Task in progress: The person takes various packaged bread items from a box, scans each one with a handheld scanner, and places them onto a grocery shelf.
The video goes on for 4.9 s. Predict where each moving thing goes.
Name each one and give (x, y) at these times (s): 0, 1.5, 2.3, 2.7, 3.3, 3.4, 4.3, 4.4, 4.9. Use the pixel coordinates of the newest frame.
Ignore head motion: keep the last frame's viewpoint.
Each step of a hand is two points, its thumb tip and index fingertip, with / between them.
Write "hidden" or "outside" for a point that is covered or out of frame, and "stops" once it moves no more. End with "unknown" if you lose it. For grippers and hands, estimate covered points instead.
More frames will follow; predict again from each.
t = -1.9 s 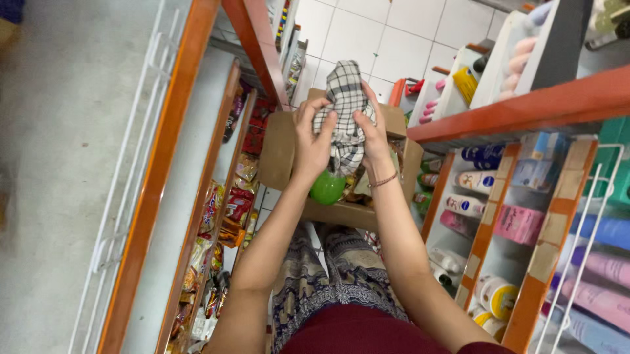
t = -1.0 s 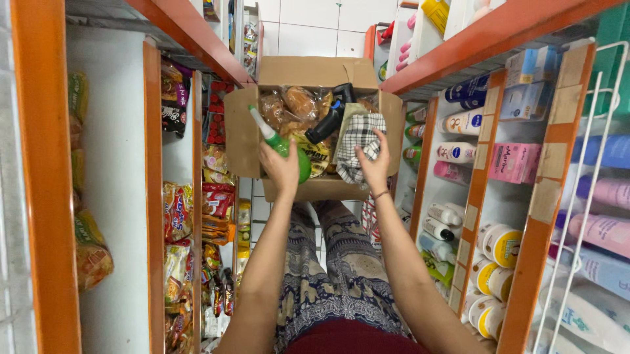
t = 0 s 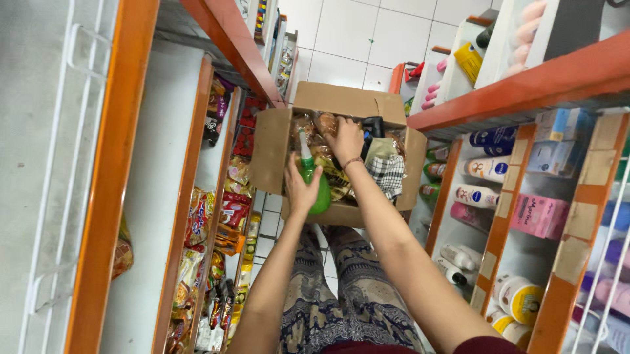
green spray bottle: (314, 187) (323, 205) stops
round brown bun in clear wrapper: (328, 125) (309, 156) (113, 346) outside hidden hidden hidden hidden outside
left hand: (321, 168)/(291, 152) (269, 173)/(263, 171) outside outside unknown
right hand: (326, 136)/(337, 120) (334, 143)/(333, 114) (172, 299)/(139, 249) outside unknown

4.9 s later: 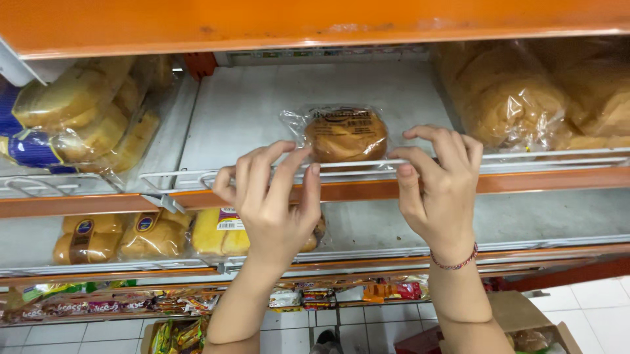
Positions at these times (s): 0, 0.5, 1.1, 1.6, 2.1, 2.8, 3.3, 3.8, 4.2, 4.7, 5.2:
green spray bottle: (563, 353) (563, 353) (563, 353) (535, 344) (523, 338) (531, 316) (554, 330) (537, 340) stops
yellow BreadMart bread pack: outside outside outside outside (557, 352) (602, 326) outside outside outside outside outside
left hand: (313, 164)/(305, 152) (525, 266)/(534, 252) outside (576, 333)/(573, 300) (561, 328)/(549, 310) (562, 313)/(547, 301) (581, 347)/(568, 322) outside outside (612, 344)/(605, 347) outside
right hand: (398, 158)/(395, 155) (617, 266)/(576, 231) outside outside (574, 330)/(583, 331) outside outside outside outside outside outside

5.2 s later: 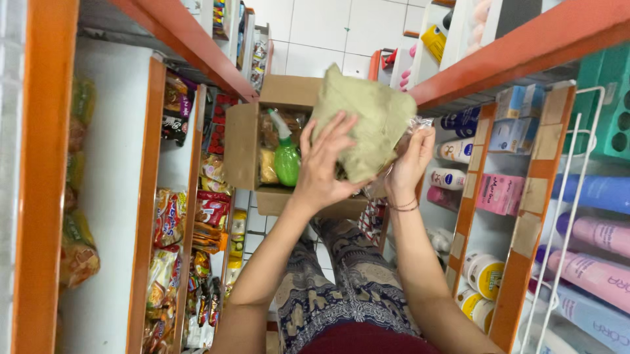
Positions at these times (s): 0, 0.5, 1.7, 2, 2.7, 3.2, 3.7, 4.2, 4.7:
yellow BreadMart bread pack: (394, 148) hidden (180, 178) (210, 147) (121, 212) (175, 178) (150, 195) (140, 214) (207, 181)
pale olive green cloth: (362, 120) (245, 145) (192, 238) (157, 224) (83, 312) (155, 290) (149, 269) (118, 323) outside
left hand: (371, 177)/(352, 141) (297, 176)/(295, 139) (270, 255)/(268, 239) (137, 239)/(149, 208) (174, 283)/(108, 235) (243, 247)/(198, 232) (262, 258)/(223, 225) (226, 297)/(193, 253) (78, 274)/(12, 254)
right hand: (425, 130)/(413, 138) (340, 130)/(325, 128) (291, 131)/(244, 104) (316, 98)/(268, 81) (206, 285)/(180, 192) (262, 201)/(242, 148) (254, 263)/(222, 163) (253, 268)/(224, 176) (274, 197)/(253, 137)

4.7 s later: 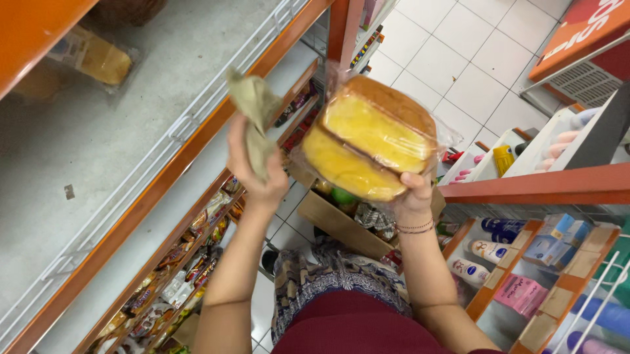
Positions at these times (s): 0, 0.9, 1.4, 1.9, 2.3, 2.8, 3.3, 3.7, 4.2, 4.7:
black and white checkered cloth: (374, 218) (374, 218) (374, 218) (397, 225) (429, 177) (427, 151) (414, 138) (399, 175) (359, 165) (423, 190)
yellow BreadMart bread pack: (371, 138) (450, 176) (463, 214) (472, 226) (468, 219) (442, 198) (405, 198) (450, 165) (408, 162) (429, 176)
pale olive green cloth: (254, 118) (368, 146) (386, 165) stops
left hand: (272, 146)/(246, 112) (373, 148)/(365, 136) (396, 192)/(392, 165) (381, 219)/(391, 215) (403, 176)/(404, 159) (413, 193)/(429, 164) (403, 160)/(405, 141) (397, 213)/(399, 187) (394, 219)/(387, 183) (422, 226)/(430, 206)
right hand: (403, 173)/(401, 131) (473, 204)/(463, 185) (477, 239)/(483, 227) (482, 249)/(496, 241) (472, 243)/(488, 229) (450, 232)/(460, 197) (393, 228)/(419, 186) (499, 203)/(476, 167) (456, 188)/(489, 159) (450, 217)/(458, 156)

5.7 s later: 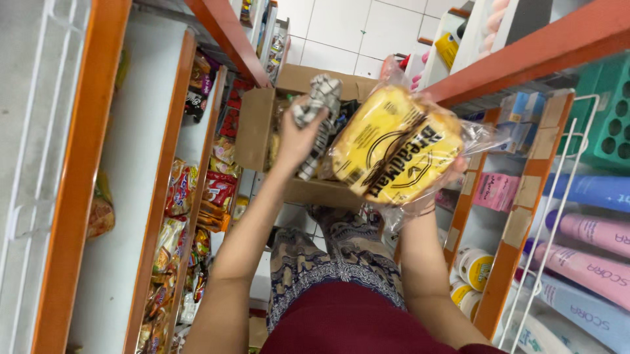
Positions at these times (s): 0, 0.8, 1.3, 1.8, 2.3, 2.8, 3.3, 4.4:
black and white checkered cloth: (317, 118) (373, 144) stops
yellow BreadMart bread pack: (399, 146) (431, 150) (409, 102) (424, 106) (420, 105) (398, 101) (388, 101) (415, 118)
black handheld barcode scanner: (345, 114) (345, 114) (350, 117) (354, 120) (346, 108) (381, 166) (369, 175) (346, 116)
left hand: (326, 111)/(313, 98) (374, 129)/(377, 115) (375, 120)/(368, 95) (346, 131)/(343, 112) (352, 128)/(346, 122) (388, 185)/(384, 164) (378, 194)/(373, 174) (349, 127)/(348, 118)
right hand: (462, 158)/(440, 112) (484, 159)/(460, 136) (449, 141)/(446, 106) (430, 130)/(457, 109) (428, 128)/(455, 107) (414, 124)/(436, 100) (401, 124)/(422, 95) (431, 143)/(452, 110)

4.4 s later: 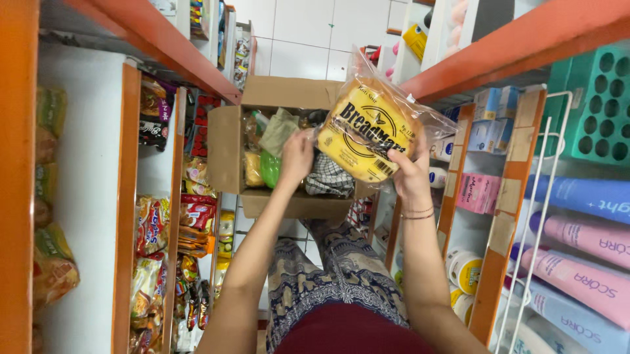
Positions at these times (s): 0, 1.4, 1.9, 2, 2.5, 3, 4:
yellow BreadMart bread pack: (371, 128) outside outside outside outside hidden hidden
black handheld barcode scanner: (310, 123) (286, 223) (286, 223) (286, 223) hidden hidden hidden
left hand: (312, 136)/(311, 126) outside outside outside outside unknown
right hand: (389, 154)/(409, 116) outside outside outside outside unknown

